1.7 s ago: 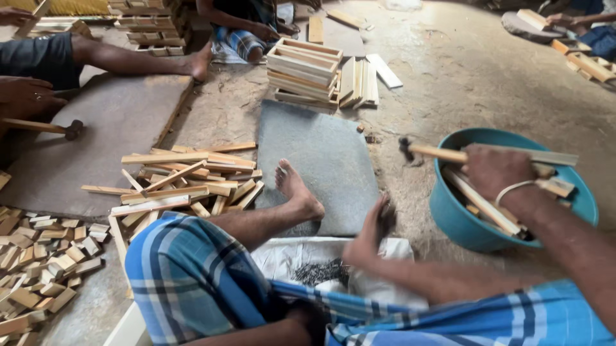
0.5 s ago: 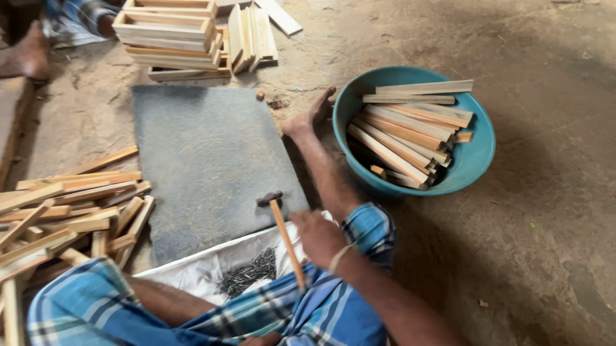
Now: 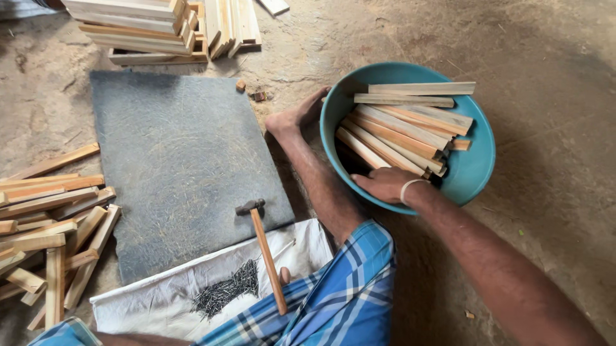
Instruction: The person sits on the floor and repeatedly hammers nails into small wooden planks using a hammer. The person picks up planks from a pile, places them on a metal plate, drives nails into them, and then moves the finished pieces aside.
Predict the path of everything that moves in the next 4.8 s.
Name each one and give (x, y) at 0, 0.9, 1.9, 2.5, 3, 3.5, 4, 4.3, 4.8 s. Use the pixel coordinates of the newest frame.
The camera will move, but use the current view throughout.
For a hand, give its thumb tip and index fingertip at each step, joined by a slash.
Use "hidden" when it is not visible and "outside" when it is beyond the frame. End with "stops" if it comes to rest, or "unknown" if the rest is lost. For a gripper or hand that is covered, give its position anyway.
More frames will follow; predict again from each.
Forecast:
wooden-handled hammer: (267, 256) (267, 256) (267, 256) (264, 272) (256, 271) (259, 278) (258, 277) (240, 259) (268, 263)
pale tan wooden plank: hidden hidden (184, 232) (151, 266) (151, 266) (151, 266) (148, 261) (149, 261) (155, 262)
yellowish wooden plank: hidden hidden (204, 219) (184, 222) stops
left hand: outside/(291, 342) outside (238, 318)/(232, 305) (229, 316)/(231, 306) (224, 313)/(223, 306) (183, 260)/(187, 253) (212, 240)/(206, 228) (212, 242)/(204, 230) (199, 244)/(191, 221)
right hand: (360, 180)/(375, 186) (342, 192)/(344, 186) (250, 228)/(243, 228) (269, 280)/(278, 254) (261, 279)/(261, 274) (263, 285)/(263, 277) (269, 289)/(268, 292) (262, 284)/(269, 269) (270, 286)/(278, 271)

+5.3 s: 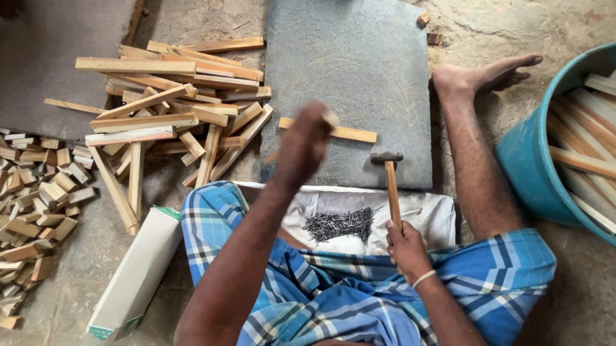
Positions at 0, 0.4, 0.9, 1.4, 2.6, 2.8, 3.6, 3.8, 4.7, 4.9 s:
wooden-handled hammer: (394, 202) (392, 200) (370, 199) (386, 201) (404, 193) (361, 189) (403, 204) (405, 204) (393, 204) (379, 204)
pale tan wooden plank: (300, 139) (302, 157) (284, 158) (284, 158) (281, 158) (282, 160) (185, 56) stops
yellowish wooden plank: (329, 131) (329, 131) (329, 131) (329, 131) (329, 131) (329, 131) (336, 130) (338, 128) (305, 159) (305, 159)
left hand: (324, 130)/(323, 120) (279, 165)/(259, 149) (340, 223)/(348, 217) (322, 168)/(327, 165) (330, 171)/(324, 143) (328, 170)/(323, 146) (321, 130)/(318, 108) (325, 139)/(323, 135) (336, 202)/(341, 196) (351, 231)/(355, 226)
right hand: (389, 224)/(387, 236) (385, 220)/(386, 231) (372, 224)/(372, 233) (380, 220)/(380, 230) (392, 225)/(400, 214) (376, 219)/(386, 216) (396, 228)/(395, 240) (397, 227)/(396, 240) (386, 227)/(387, 238) (375, 230)/(377, 238)

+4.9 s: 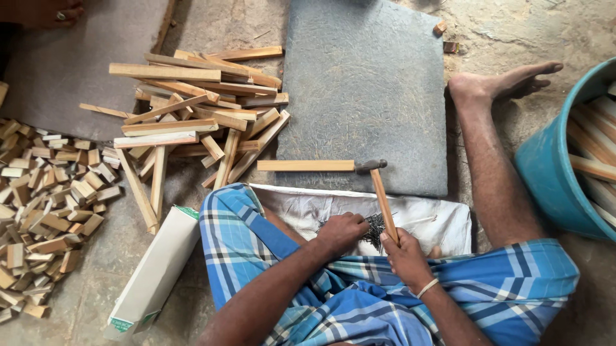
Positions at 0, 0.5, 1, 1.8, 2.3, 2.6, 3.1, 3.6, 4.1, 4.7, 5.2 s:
wooden-handled hammer: (385, 210) (398, 211) (395, 212) (399, 197) (394, 201) (402, 207) (387, 206) (395, 205) (396, 210) (390, 194) (422, 218)
yellowish wooden plank: (305, 165) (305, 165) (308, 168) (301, 167) (302, 167) (318, 165) (307, 168) (307, 168) (304, 166) stops
left hand: (358, 236)/(362, 231) (352, 198)/(352, 195) (344, 164)/(347, 150) (337, 163)/(338, 146) (340, 154)/(343, 149) (283, 154)/(266, 145) (354, 236)/(357, 230) (341, 227)/(350, 220) (342, 168)/(344, 159) (342, 165)/(342, 150) (333, 165)/(335, 144)
right hand: (382, 235)/(384, 243) (389, 233)/(389, 239) (389, 231)/(388, 241) (398, 233)/(406, 223) (393, 230)/(397, 232) (396, 230)/(397, 242) (383, 234)/(383, 240) (387, 231)/(387, 237) (389, 228)/(387, 237) (392, 229)/(402, 222) (401, 238)/(412, 222)

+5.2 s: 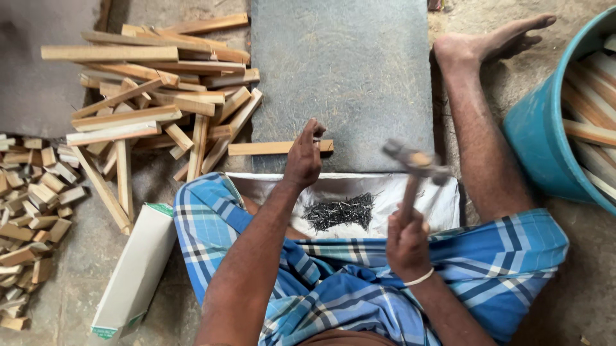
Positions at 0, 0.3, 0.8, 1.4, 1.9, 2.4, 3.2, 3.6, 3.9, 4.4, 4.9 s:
wooden-handled hammer: (410, 194) (370, 171) (396, 213) (396, 213) (396, 213) (396, 213) (396, 213) (396, 213) (396, 213) (389, 191) (391, 189)
yellowish wooden plank: (281, 147) (279, 150) (202, 122) (97, 84) stops
white and orange wooden plank: hidden hidden hidden hidden hidden hidden hidden hidden (312, 135) (304, 124) (288, 139)
cream wooden plank: hidden hidden hidden hidden hidden hidden hidden (315, 87) (329, 60) stops
left hand: (317, 145)/(317, 121) (314, 157)/(319, 130) (204, 131)/(196, 106) (293, 200)/(292, 171) (299, 205)/(298, 183) (295, 195)/(297, 190) (301, 193)/(302, 191) (292, 201)/(292, 191) (301, 180)/(300, 160) (294, 119)/(302, 114) (331, 186)/(338, 176)
right hand: (389, 216)/(400, 199) (374, 212)/(382, 206) (578, 161)/outside (586, 170)/outside (565, 140)/outside (480, 104)/(512, 67) (472, 105)/(499, 68) (350, 131)/(348, 90) (339, 151)/(353, 106) (385, 211)/(394, 186) (390, 204)/(387, 194)

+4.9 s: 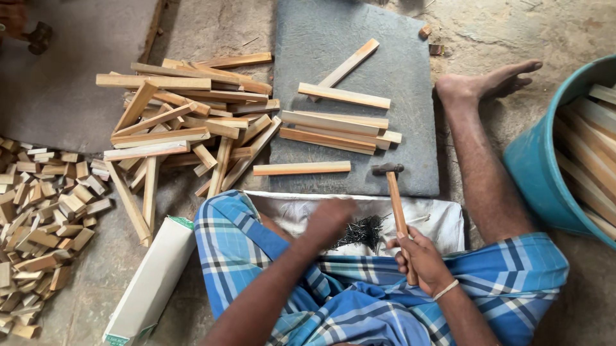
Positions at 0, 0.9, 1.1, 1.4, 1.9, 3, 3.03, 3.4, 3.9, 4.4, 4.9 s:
wooden-handled hammer: (399, 219) (388, 212) (388, 209) (389, 216) (381, 196) (403, 212) (403, 213) (388, 211) (388, 209) (390, 214) (386, 198)
white and orange wooden plank: (301, 168) (290, 171) (290, 174) (291, 175) (289, 170) (310, 120) (296, 145) (307, 170) (294, 171) stops
left hand: (341, 214)/(348, 205) (328, 172)/(326, 160) (321, 174)/(328, 168) (325, 175)/(330, 161) (339, 173)/(336, 158) (300, 132)/(295, 118) (283, 128)/(275, 115) (297, 176)/(283, 159) (346, 227)/(350, 222) (324, 176)/(325, 171) (336, 170)/(335, 157)
right hand: (399, 234)/(396, 224) (385, 231)/(381, 226) (384, 228)/(381, 227) (385, 234)/(378, 230) (384, 230)/(392, 223) (397, 235)/(397, 248) (398, 235)/(398, 249) (388, 235)/(388, 244) (385, 231)/(385, 242) (384, 233)/(385, 244) (387, 230)/(395, 224)

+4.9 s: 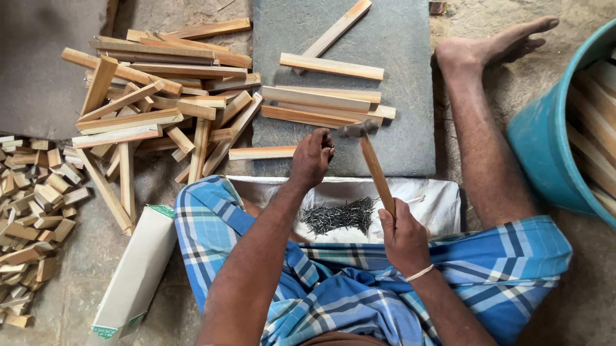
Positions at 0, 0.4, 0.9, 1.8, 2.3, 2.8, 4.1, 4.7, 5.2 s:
wooden-handled hammer: (379, 179) (407, 177) (393, 179) (408, 189) (383, 201) (388, 192) (389, 192) (387, 176) (379, 178)
white and orange wooden plank: (281, 152) (279, 152) (274, 159) (80, 127) stops
orange-brown wooden plank: (312, 118) (312, 118) (312, 118) (312, 148) (300, 152) (292, 149) (282, 151) stops
left hand: (328, 148)/(326, 135) (323, 149)/(325, 126) (313, 160)/(325, 147) (309, 151)/(315, 141) (304, 165)/(310, 155) (342, 210)/(348, 203) (334, 148)/(333, 135) (335, 153)/(328, 129) (328, 148)/(333, 137)
right hand: (380, 212)/(389, 205) (397, 214)/(406, 201) (395, 217)/(398, 211) (395, 208)/(395, 217) (378, 223)/(379, 233) (383, 215)/(382, 222) (384, 209)/(381, 218) (389, 209)/(397, 199) (382, 212)/(392, 211)

